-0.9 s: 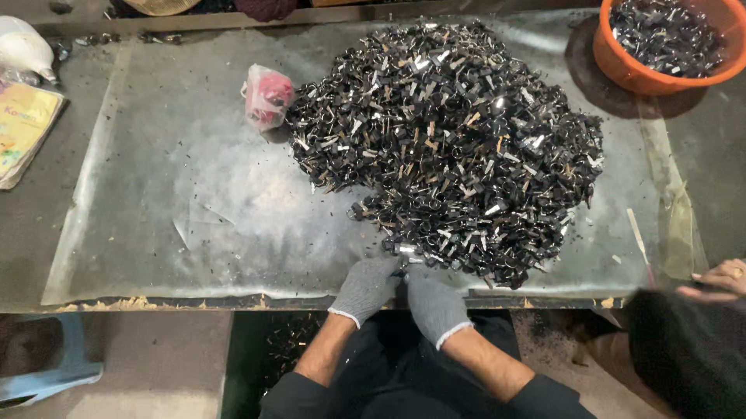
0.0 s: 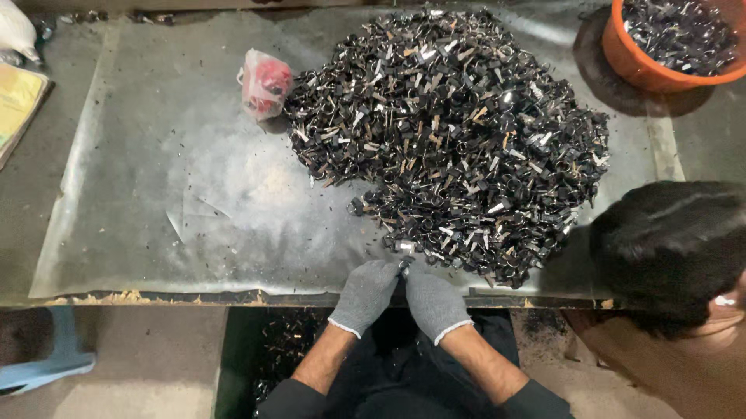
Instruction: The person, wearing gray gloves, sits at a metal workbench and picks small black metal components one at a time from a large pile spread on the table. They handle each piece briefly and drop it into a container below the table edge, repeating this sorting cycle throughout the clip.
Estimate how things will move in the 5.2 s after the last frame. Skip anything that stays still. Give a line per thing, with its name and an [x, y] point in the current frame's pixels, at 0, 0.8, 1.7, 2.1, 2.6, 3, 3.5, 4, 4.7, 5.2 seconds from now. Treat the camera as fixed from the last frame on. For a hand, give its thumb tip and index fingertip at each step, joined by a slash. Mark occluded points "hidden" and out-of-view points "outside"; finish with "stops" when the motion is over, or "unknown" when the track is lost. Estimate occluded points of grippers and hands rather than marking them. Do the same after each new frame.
small black metal component: [403, 268] [402, 262] [399, 275] [399, 282] [399, 279] [397, 272] [404, 270] [403, 281] [403, 266] [405, 267]
small silver metal tool: hidden hidden [410, 279] [411, 277] [412, 275] [412, 273] [418, 261] [415, 297] [414, 263] hidden
left hand: [393, 278]/[396, 267] [390, 274]/[394, 257] [390, 280]/[387, 274] [389, 285]/[398, 271] [390, 284]/[396, 269] [389, 285]/[391, 268] [391, 286]/[396, 276] [409, 285]/[418, 258] [393, 280]/[396, 268] [394, 279]/[397, 269]
right hand: [417, 283]/[418, 275] [412, 274]/[419, 267] [412, 287]/[412, 266] [408, 289]/[408, 280] [417, 290]/[419, 279] [410, 278]/[418, 272] [415, 284]/[418, 272] [416, 312]/[418, 295] [415, 283]/[418, 276] [414, 280]/[414, 262]

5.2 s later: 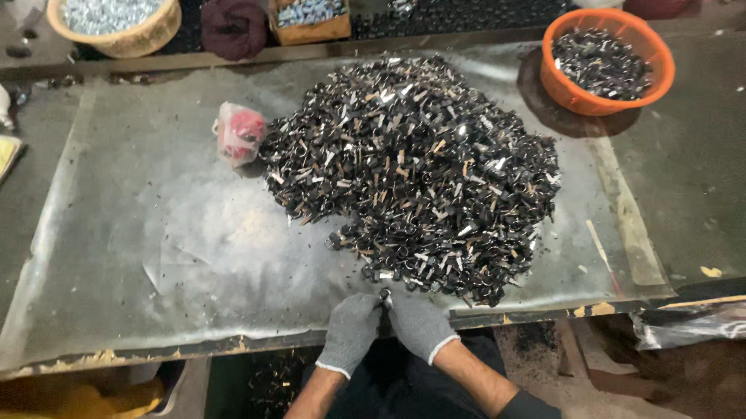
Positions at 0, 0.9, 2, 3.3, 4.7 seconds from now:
small black metal component: hidden hidden hidden [394, 324] [386, 294]
small silver metal tool: hidden hidden [403, 303] [411, 328] [393, 309]
left hand: [376, 310]/[378, 300] [377, 318]/[372, 317] [350, 315]/[338, 306] [389, 332]/[381, 317] [376, 307]/[373, 298]
right hand: [395, 309]/[394, 291] [399, 322]/[401, 315] [400, 318]/[406, 309] [399, 343]/[392, 333] [391, 320]/[399, 313]

